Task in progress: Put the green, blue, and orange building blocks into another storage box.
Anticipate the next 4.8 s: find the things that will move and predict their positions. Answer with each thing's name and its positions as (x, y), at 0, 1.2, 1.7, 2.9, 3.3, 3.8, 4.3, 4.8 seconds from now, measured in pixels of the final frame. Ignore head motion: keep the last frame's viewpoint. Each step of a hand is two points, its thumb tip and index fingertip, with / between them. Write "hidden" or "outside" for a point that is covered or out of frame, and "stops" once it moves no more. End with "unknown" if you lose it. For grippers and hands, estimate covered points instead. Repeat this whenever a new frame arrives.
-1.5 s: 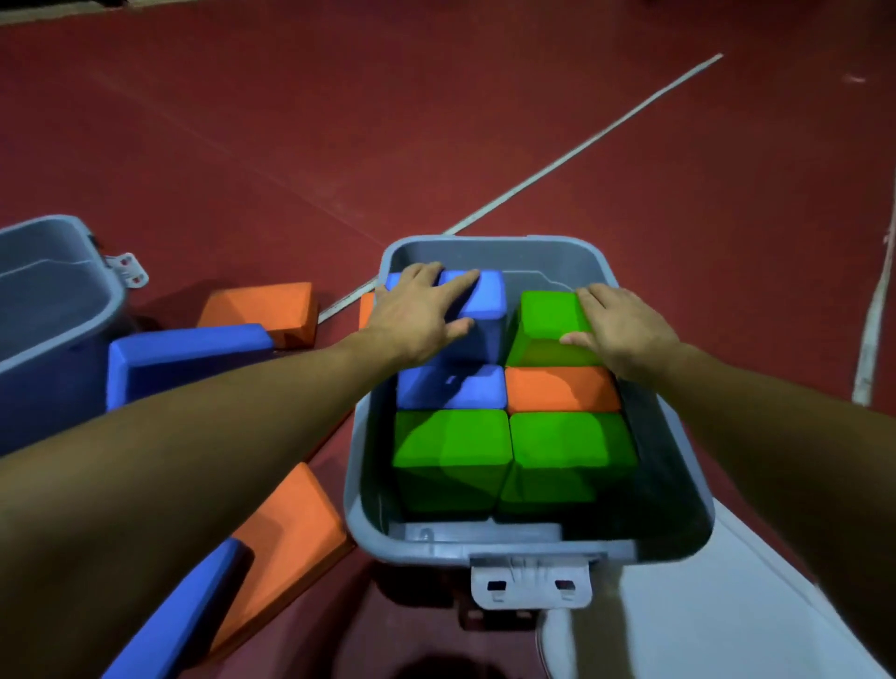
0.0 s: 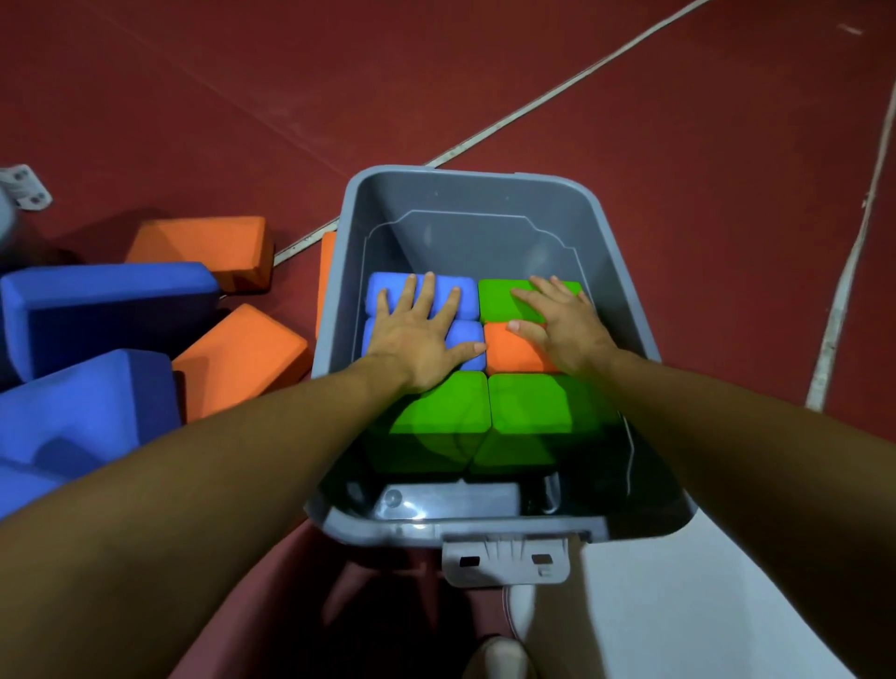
blue foam block: (95, 409) (95, 409) (95, 409) (75, 440) (75, 437) (10, 357) (42, 381) (40, 358)
orange foam block: (326, 277) (326, 277) (326, 277) (326, 277) (287, 285) (221, 258) (246, 276) (178, 227)
left hand: (478, 341)/(454, 286) (202, 298)/(203, 270) (120, 398)/(113, 322) (106, 434)/(126, 364) (98, 419)/(128, 361) (22, 331)/outside (30, 349)/outside (43, 345)/(23, 282)
right hand: (510, 324)/(515, 287) (306, 307)/(324, 253) (199, 363)/(222, 286) (290, 376)/(300, 336) (279, 364)/(274, 320) (201, 300)/(200, 249) (228, 301)/(228, 228) (174, 266)/(237, 158)

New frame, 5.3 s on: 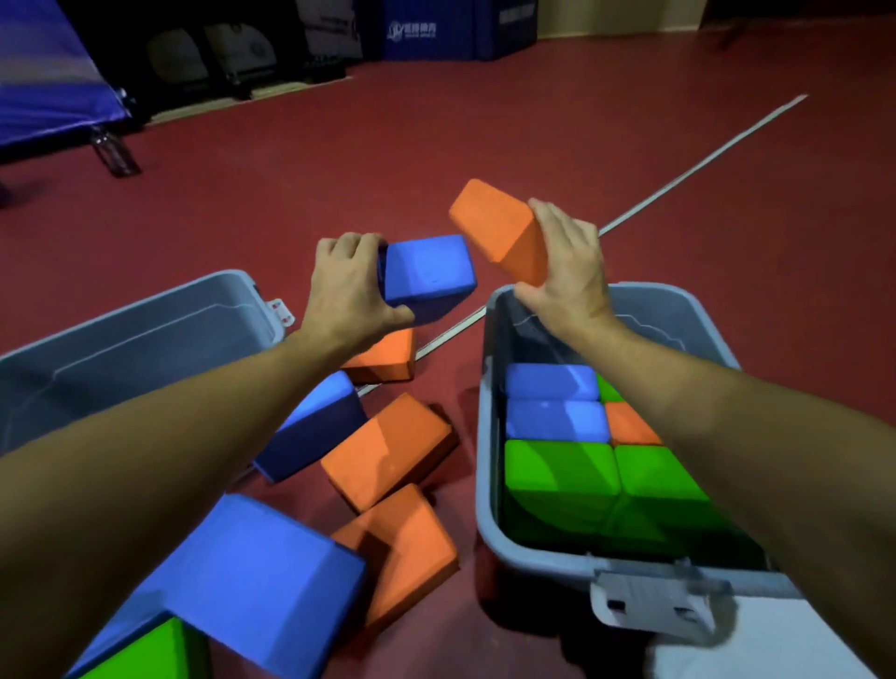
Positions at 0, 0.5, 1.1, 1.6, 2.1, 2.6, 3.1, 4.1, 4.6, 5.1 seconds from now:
blue foam block: (423, 277) (560, 247) (571, 307) (565, 329) (556, 346) (558, 346) stops
orange foam block: (504, 234) (662, 275) (658, 324) (639, 335) (632, 347) (638, 348) stops
left hand: (408, 313)/(381, 253) (536, 262)/(516, 211) (553, 309)/(538, 272) (552, 337)/(540, 312) (558, 362)/(546, 344) (575, 376)/(547, 340) (577, 376)/(547, 343) (636, 346)/(602, 305) (622, 448)/(584, 381) (610, 449)/(567, 393)
right hand: (521, 287)/(537, 204) (671, 313)/(691, 234) (663, 344)/(649, 289) (641, 356)/(625, 319) (624, 365)/(610, 340) (606, 373)/(607, 338) (606, 371)/(605, 338) (759, 332)/(758, 248) (666, 443)/(671, 377) (633, 447)/(627, 399)

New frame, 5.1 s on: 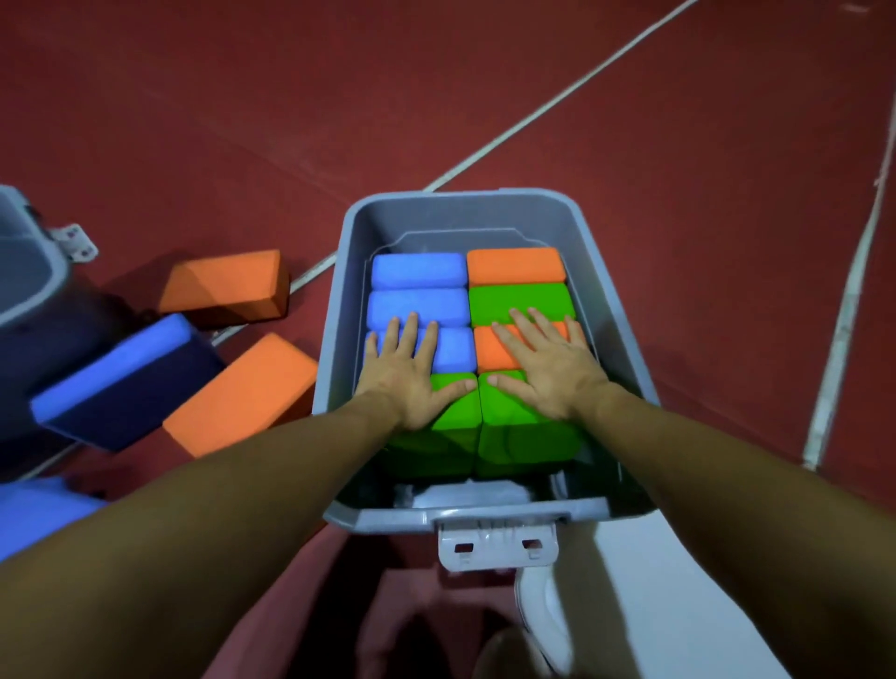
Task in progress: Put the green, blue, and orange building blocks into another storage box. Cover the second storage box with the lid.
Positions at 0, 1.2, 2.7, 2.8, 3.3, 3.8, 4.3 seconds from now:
white plastic box lid: (651, 602) (651, 602) (805, 561) (805, 521) (648, 357) (516, 335) (512, 321)
left hand: (471, 379)/(431, 319) outside/(768, 617) outside/(886, 562) (844, 673)/(895, 544) (678, 436)/(707, 394) (361, 321)/(408, 294) (409, 429)/(394, 388)
right hand: (491, 375)/(496, 321) outside/(751, 617) outside outside (736, 504)/(747, 465) (635, 502)/(617, 420) (523, 466)/(535, 401)

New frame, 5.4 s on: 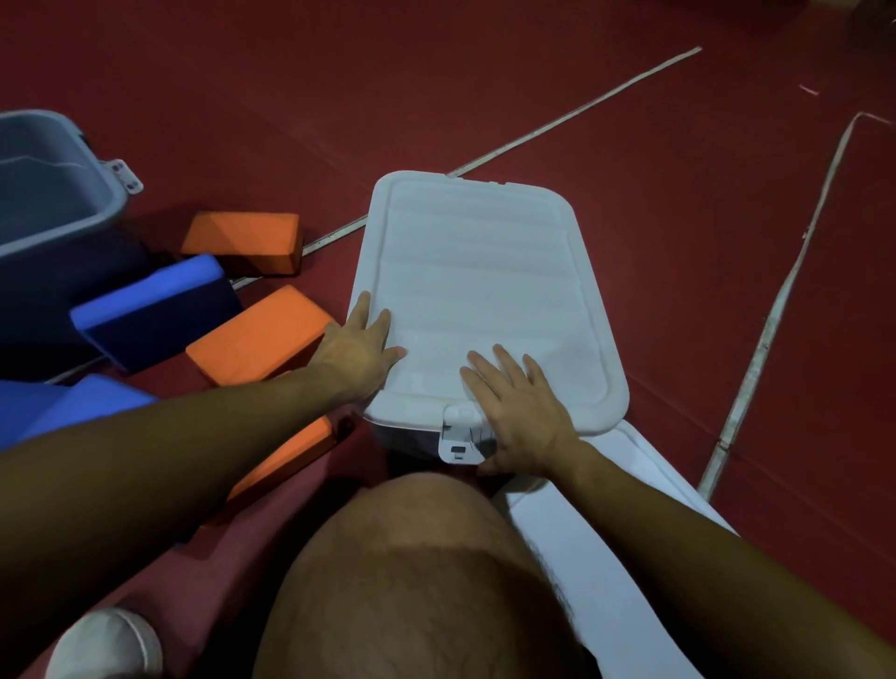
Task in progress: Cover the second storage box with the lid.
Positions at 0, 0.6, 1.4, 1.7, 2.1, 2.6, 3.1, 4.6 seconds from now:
white plastic box lid: (483, 294) (486, 295) (470, 295) (457, 266) (447, 256) (459, 287) (469, 284) (518, 229)
grey plastic storage box: (469, 350) (469, 350) (469, 350) hidden hidden hidden (452, 315) (490, 278)
left hand: (400, 341)/(386, 308) (403, 346)/(385, 307) (417, 255)/(408, 230) (428, 241)/(411, 223) (427, 247)/(408, 225) (424, 256)/(402, 229) (397, 339)/(371, 272) (440, 324)/(403, 257)
right hand: (472, 469)/(465, 366) (474, 417)/(469, 383) (441, 215)/(456, 188) (436, 193)/(469, 162) (427, 204)/(434, 183) (439, 212)/(463, 189) (407, 299)/(468, 255) (474, 268)/(481, 210)

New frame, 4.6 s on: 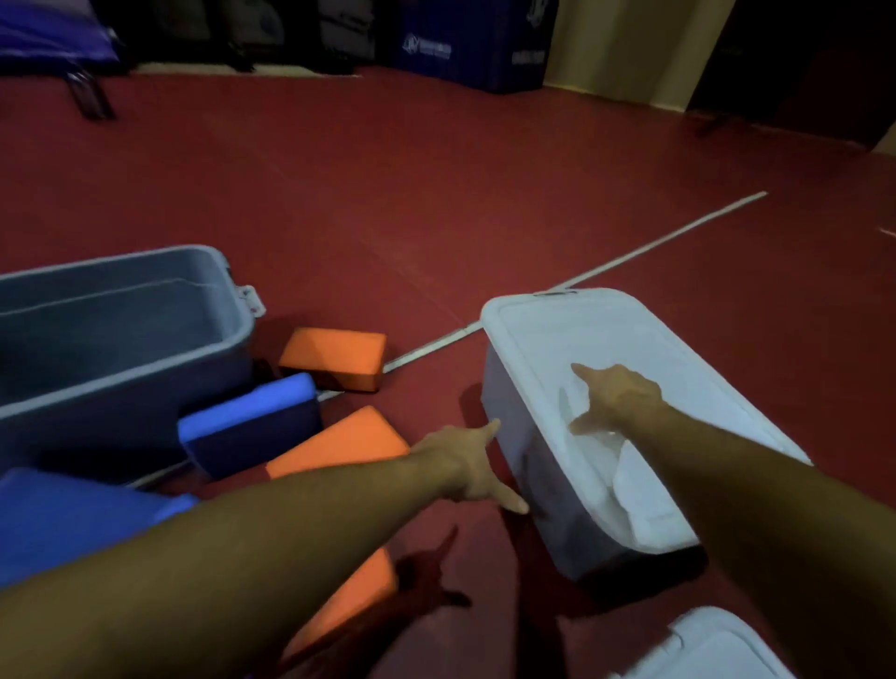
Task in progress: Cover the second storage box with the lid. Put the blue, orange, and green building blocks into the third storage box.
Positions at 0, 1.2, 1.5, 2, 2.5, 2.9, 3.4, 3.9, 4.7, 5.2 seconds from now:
white plastic box lid: (623, 399) (572, 351) stops
grey plastic storage box: (595, 455) (556, 392) stops
grey plastic storage box: (112, 350) (27, 353) (32, 361) (31, 405) (75, 427) (210, 412) stops
blue foam block: (252, 424) (249, 428) (266, 461) (433, 452) (333, 311) (232, 347) (196, 406) (227, 422) (270, 403) (286, 413)
left hand: (537, 503)/(493, 410) (193, 365)/(188, 355) (185, 392)/(180, 381) (130, 485)/(148, 462) (104, 561)/(124, 529) (158, 422)/(114, 331) (156, 422)/(116, 327) (183, 443)/(177, 355) (244, 403)/(237, 332) (251, 422)/(243, 351)
right hand: (565, 425)/(572, 362) (276, 424)/(257, 374) (303, 445)/(280, 406) (411, 445)/(438, 413) (331, 337)/(354, 277) (243, 375)/(240, 302) (232, 437)/(224, 345) (239, 465)/(263, 374) (364, 345)/(384, 343) (366, 354)/(396, 341)

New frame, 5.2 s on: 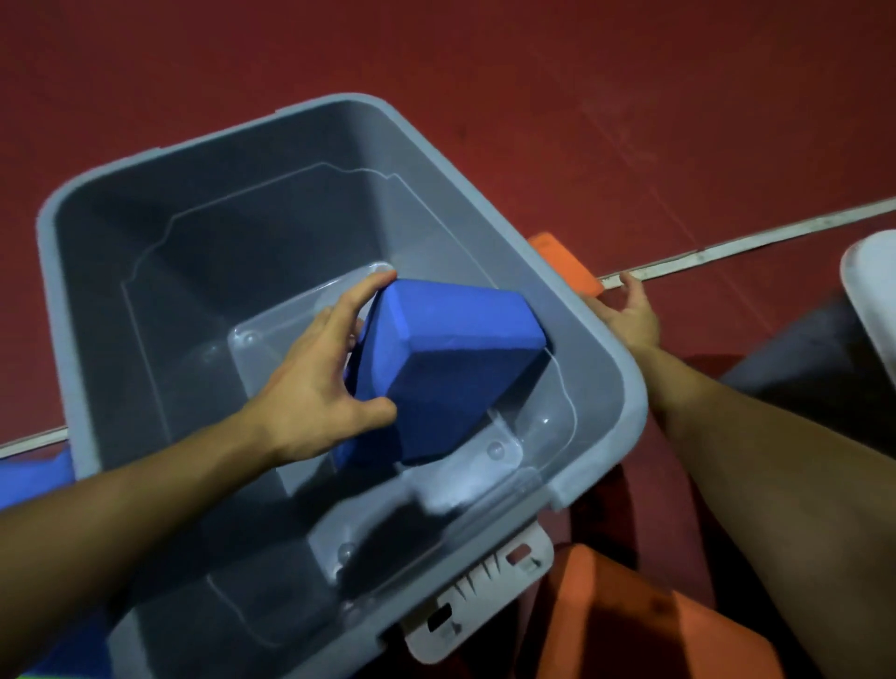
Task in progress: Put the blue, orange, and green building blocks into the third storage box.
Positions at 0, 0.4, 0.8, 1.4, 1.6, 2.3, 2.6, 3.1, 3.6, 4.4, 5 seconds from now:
blue foam block: (437, 364) (451, 366) (457, 373) (428, 377) (405, 401) (286, 440) (273, 452) (323, 486) (385, 529) (390, 525) (389, 513)
orange foam block: (566, 266) (563, 269) (570, 269) (597, 258) (643, 243) (395, 4) (428, 350) (518, 496) (572, 503) (551, 530) (551, 526)
left hand: (390, 405)/(393, 274) (398, 422)/(399, 301) (404, 432)/(408, 319) (409, 420)/(382, 333) (386, 445)/(362, 364) (269, 472)/(237, 380) (237, 499)/(209, 425) (260, 539)/(279, 403) (313, 568)/(329, 459) (336, 568)/(325, 455) (344, 558)/(332, 445)
right hand: (571, 292)/(616, 274) (564, 311)/(590, 301) (569, 304)/(603, 293) (598, 271)/(638, 261) (644, 282)/(709, 243) (548, 200)/outside (507, 368)/(513, 240) (579, 510)/(602, 388) (645, 503)/(611, 368) (624, 504)/(583, 414) (616, 503)/(581, 404)

